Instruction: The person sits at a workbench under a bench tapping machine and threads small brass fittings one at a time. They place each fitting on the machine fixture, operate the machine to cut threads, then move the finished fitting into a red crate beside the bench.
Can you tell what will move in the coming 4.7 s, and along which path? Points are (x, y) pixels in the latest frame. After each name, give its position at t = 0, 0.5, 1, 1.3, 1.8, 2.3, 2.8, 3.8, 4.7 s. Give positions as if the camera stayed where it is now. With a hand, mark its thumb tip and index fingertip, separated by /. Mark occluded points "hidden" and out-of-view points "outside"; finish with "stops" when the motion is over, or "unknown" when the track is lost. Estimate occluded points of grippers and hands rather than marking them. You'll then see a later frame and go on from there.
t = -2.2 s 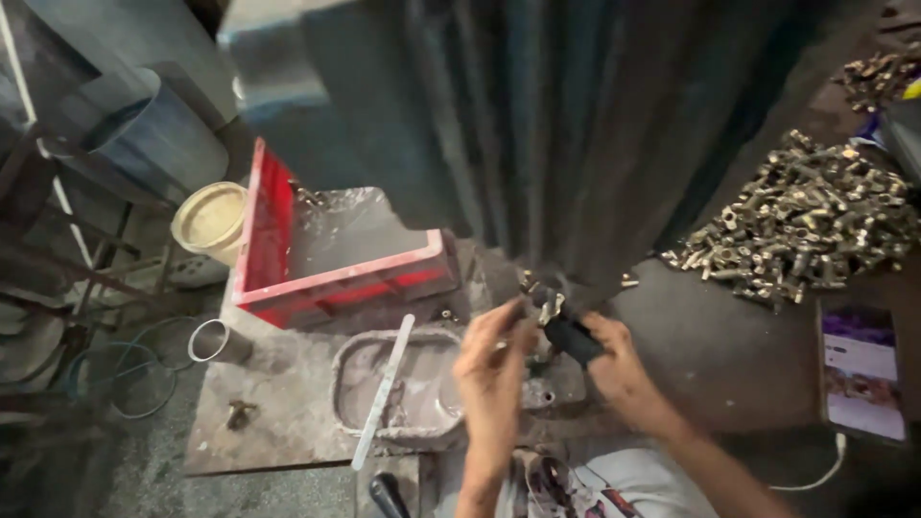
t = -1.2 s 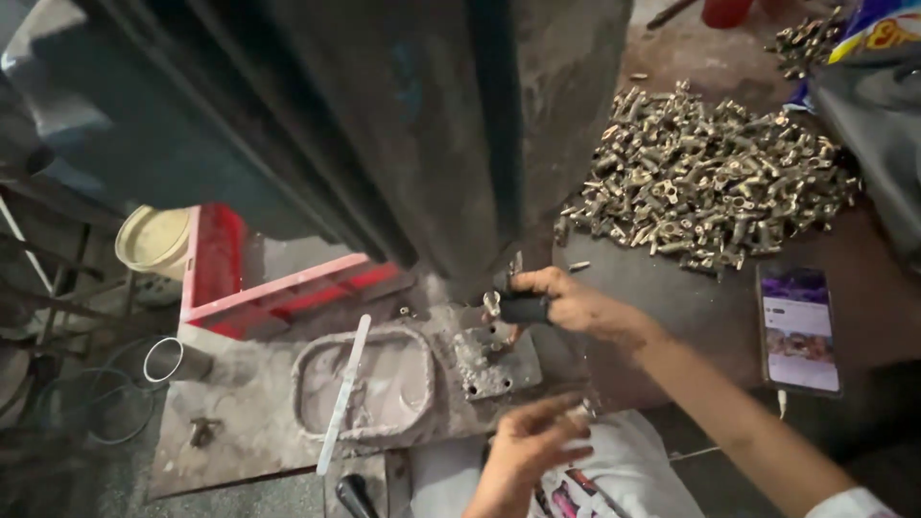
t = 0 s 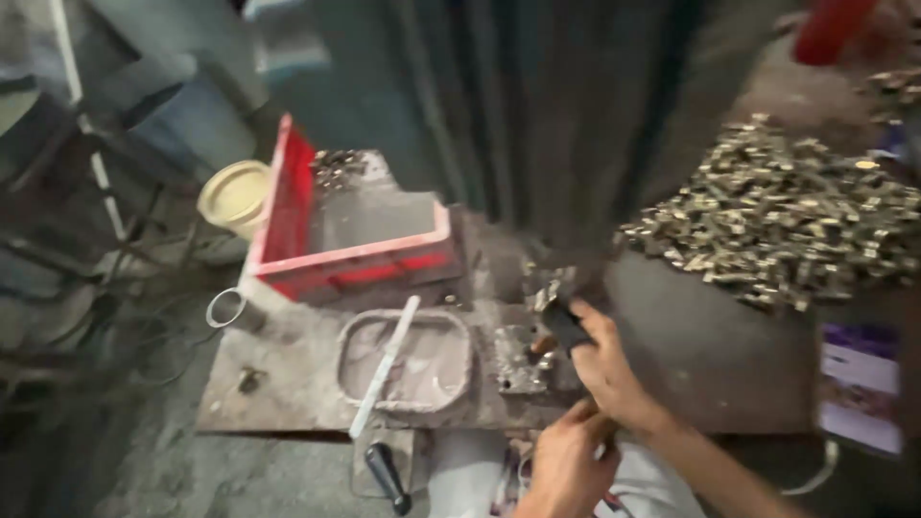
black rubber grip pad: (564, 325) (554, 319) (552, 319) (552, 311) (560, 315) (558, 318) (569, 323) (751, 260) (655, 308)
handful of brass fittings: hidden hidden hidden hidden hidden hidden hidden (778, 248) (668, 303)
left hand: (609, 443)/(621, 420) (431, 387)/(434, 382) (480, 389)/(480, 375) (507, 385)/(502, 373) (510, 347)/(517, 322) (497, 379)/(491, 356) (484, 317)/(456, 304) (449, 394)/(445, 373) (601, 517)/(598, 494)
right hand: (568, 334)/(543, 320) (564, 342)/(536, 325) (563, 342)/(559, 321) (565, 328)/(549, 305) (570, 335)/(548, 308) (564, 330)/(536, 316) (563, 325)/(545, 307) (755, 274)/(785, 258) (655, 322)/(685, 286)

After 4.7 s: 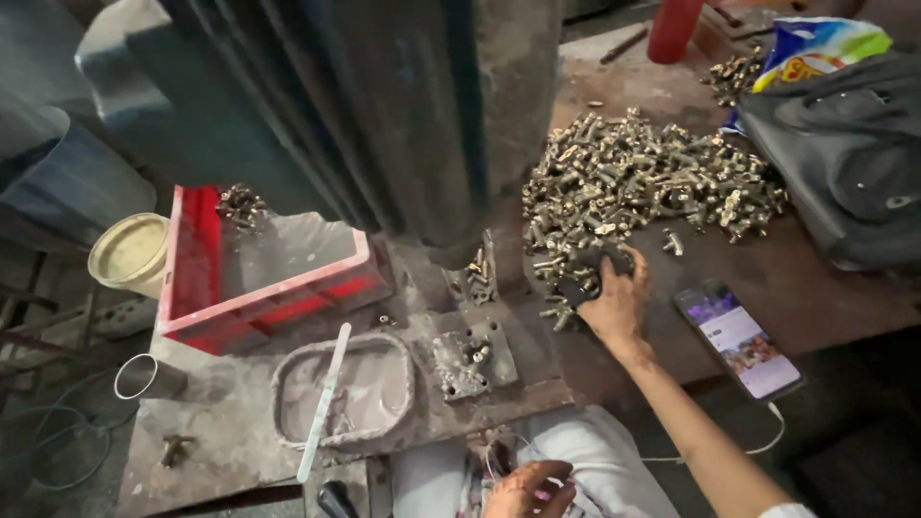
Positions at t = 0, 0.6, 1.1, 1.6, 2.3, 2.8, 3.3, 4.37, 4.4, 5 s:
black rubber grip pad: (583, 285) (714, 326) (613, 260) (610, 328) (526, 408) (514, 358) (507, 319) (500, 292) (499, 292) (495, 298)
smartphone: (738, 340) (737, 336) (752, 301) stops
white charging cable: (748, 452) (720, 460) (679, 418) stops
brass fitting: (479, 353) (479, 353) (479, 353) (479, 353) (479, 353) (483, 346) (484, 300) (471, 289) stops
left hand: (571, 493)/(565, 472) (568, 500)/(567, 477) (566, 517)/(559, 485) (546, 457)/(526, 427) (437, 413)/(455, 392) (487, 359)/(460, 340) (451, 359)/(436, 341) (492, 396)/(498, 360) (487, 392)/(492, 357) (548, 323)/(545, 327)
right hand: (585, 298)/(604, 260) (729, 326)/(756, 301) (612, 272)/(620, 250) (621, 357)/(625, 331) (533, 418)/(523, 391) (533, 381)/(522, 327) (520, 314)/(518, 288) (515, 299)/(490, 279) (517, 298)/(489, 276) (515, 317)/(488, 284)

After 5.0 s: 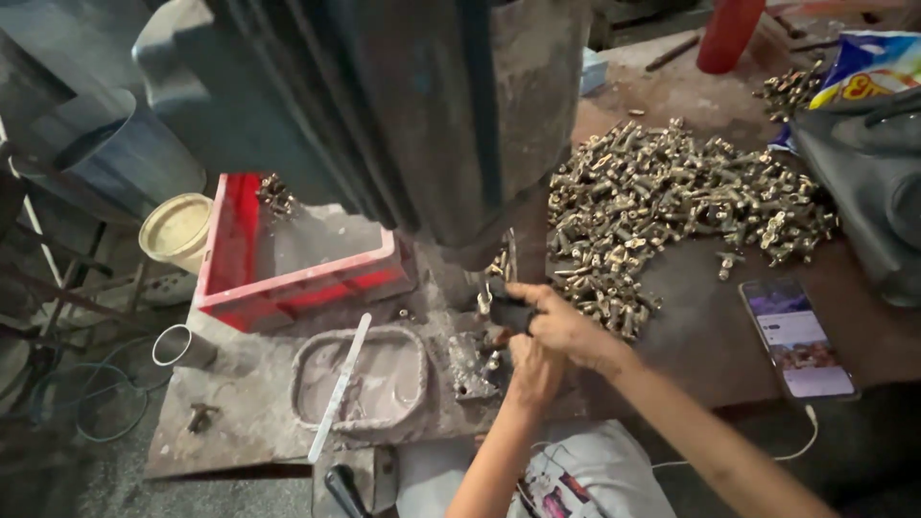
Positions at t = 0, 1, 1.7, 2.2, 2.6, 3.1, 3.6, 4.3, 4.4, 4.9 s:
black rubber grip pad: (511, 311) (506, 326) (501, 329) (513, 331) (505, 326) (517, 330) (531, 401) (520, 335) (525, 333) (507, 336)
brass fitting: (485, 298) (472, 304) (472, 305) (485, 304) (475, 298) (490, 302) (481, 370) hidden hidden hidden
brass fitting: (492, 361) (492, 361) (492, 361) (492, 361) (492, 361) (492, 361) (492, 341) (492, 310) (504, 304) (492, 308)
left hand: (564, 341)/(561, 344) (388, 395)/(390, 383) (475, 397)/(469, 386) (470, 357)/(473, 331) (465, 401)/(458, 389) (428, 331)/(396, 302) (493, 394)/(493, 380) (483, 328)/(473, 303) (486, 325)/(480, 299) (456, 336)/(450, 320)
right hand: (530, 332)/(505, 296) (517, 347)/(504, 308) (498, 330)/(483, 310) (520, 342)/(494, 319) (514, 344)/(500, 306) (530, 341)/(520, 306) (555, 390)/(521, 352) (526, 353)/(515, 320) (533, 350)/(526, 315) (518, 352)/(501, 319)

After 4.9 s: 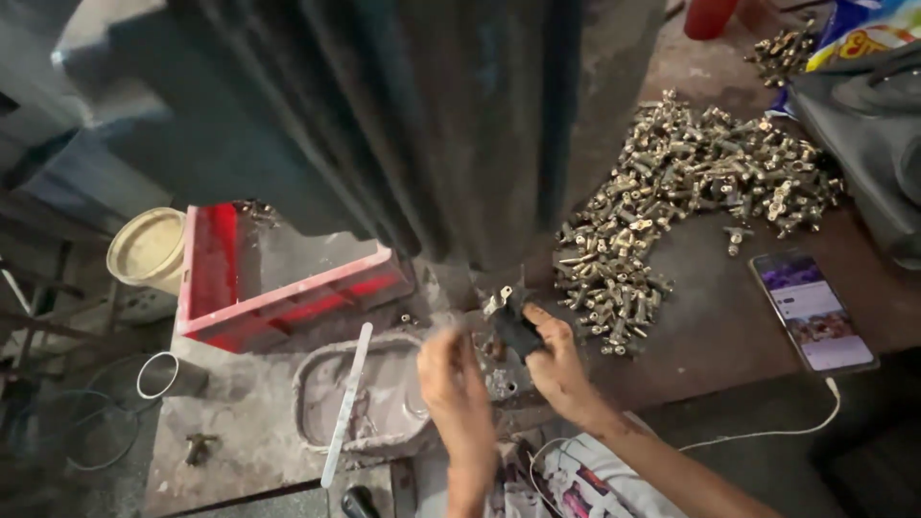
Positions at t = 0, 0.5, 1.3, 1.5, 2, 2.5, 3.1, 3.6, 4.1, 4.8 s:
black rubber grip pad: (517, 331) (516, 326) (528, 302) (516, 306) (527, 299) (526, 320) (510, 328) (522, 326) (528, 323) (518, 322)
brass fitting: hidden hidden (491, 341) (499, 359) stops
left hand: (466, 343)/(459, 326) (560, 355)/(569, 346) (502, 384)/(499, 344) (623, 371)/(635, 347) (654, 393)/(655, 372) (405, 422)/(403, 408) (455, 418)/(454, 405) (495, 395)/(481, 383) (493, 350)/(485, 329) (471, 403)/(456, 377)
right hand: (530, 347)/(509, 313) (532, 332)/(517, 298) (527, 319)/(500, 316) (530, 324)/(492, 315) (539, 322)/(510, 297) (543, 344)/(522, 301) (520, 348)/(496, 334) (526, 340)/(498, 320) (547, 336)/(534, 297) (524, 334)/(498, 326)

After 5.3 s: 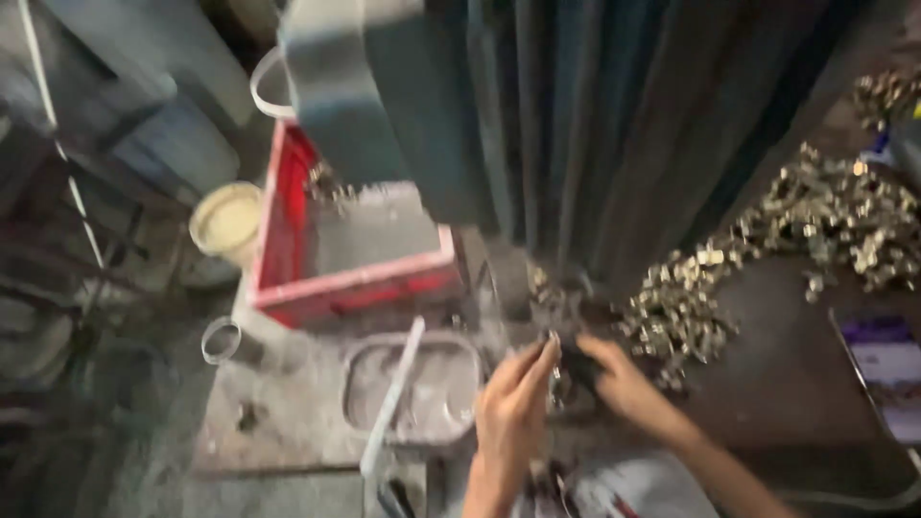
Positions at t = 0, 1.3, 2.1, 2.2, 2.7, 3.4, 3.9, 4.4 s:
black rubber grip pad: (580, 364) (579, 342) (577, 341) (576, 344) (596, 328) (601, 329) (586, 332) (591, 340)
brass fitting: hidden (551, 322) (555, 313) (554, 315) (561, 313) (567, 319) (563, 305) (570, 309)
brass fitting: hidden hidden hidden hidden (643, 437) (558, 354) (561, 376) (561, 376)
left hand: (546, 368)/(549, 339) (525, 356)/(522, 338) (680, 351)/(655, 331) (675, 346)/(654, 324) (627, 433)/(628, 421) (560, 395)/(567, 360) (590, 465)/(595, 457) (461, 419)/(467, 403)
right hand: (603, 367)/(586, 332) (601, 356)/(596, 323) (605, 345)/(601, 308) (595, 350)/(590, 309) (589, 334)/(568, 320) (591, 335)/(568, 327) (598, 350)/(591, 319) (597, 355)/(576, 320)

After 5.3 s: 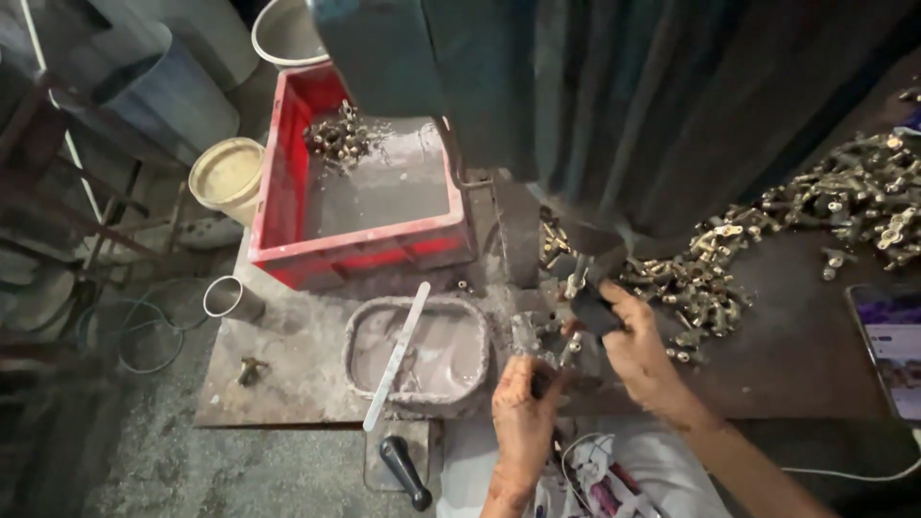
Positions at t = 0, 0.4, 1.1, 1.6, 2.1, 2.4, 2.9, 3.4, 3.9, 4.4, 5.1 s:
black rubber grip pad: (596, 309) (589, 318) (596, 314) (591, 323) (587, 340) (597, 342) (602, 292) (616, 292) (609, 289) (598, 298) (592, 309)
brass fitting: (576, 281) (571, 290) (576, 287) (569, 304) hidden hidden hidden hidden hidden hidden hidden
brass fitting: (573, 344) (573, 344) (573, 344) (573, 334) (573, 324) (573, 319) (572, 285) (587, 288) (579, 283) stops
brass fitting: hidden hidden hidden hidden hidden hidden (630, 330) (635, 384) (562, 321) (565, 337) (565, 337)
left hand: (562, 377)/(554, 370) (548, 346)/(550, 328) (535, 369)/(522, 343) (541, 323)/(544, 295) (453, 338)/(448, 310) (580, 345)/(567, 313) (617, 372)/(623, 345) (632, 379)/(636, 369) (565, 380)/(565, 329) (646, 393)/(638, 358) (454, 378)/(459, 369)
right hand: (599, 330)/(573, 300) (605, 328)/(591, 299) (606, 332)/(578, 316) (618, 351)/(598, 311) (625, 377)/(592, 348) (605, 360)/(592, 321) (602, 295)/(589, 308) (608, 302)/(580, 300) (595, 298)/(571, 288) (626, 321)/(605, 278) (591, 316)/(570, 297)

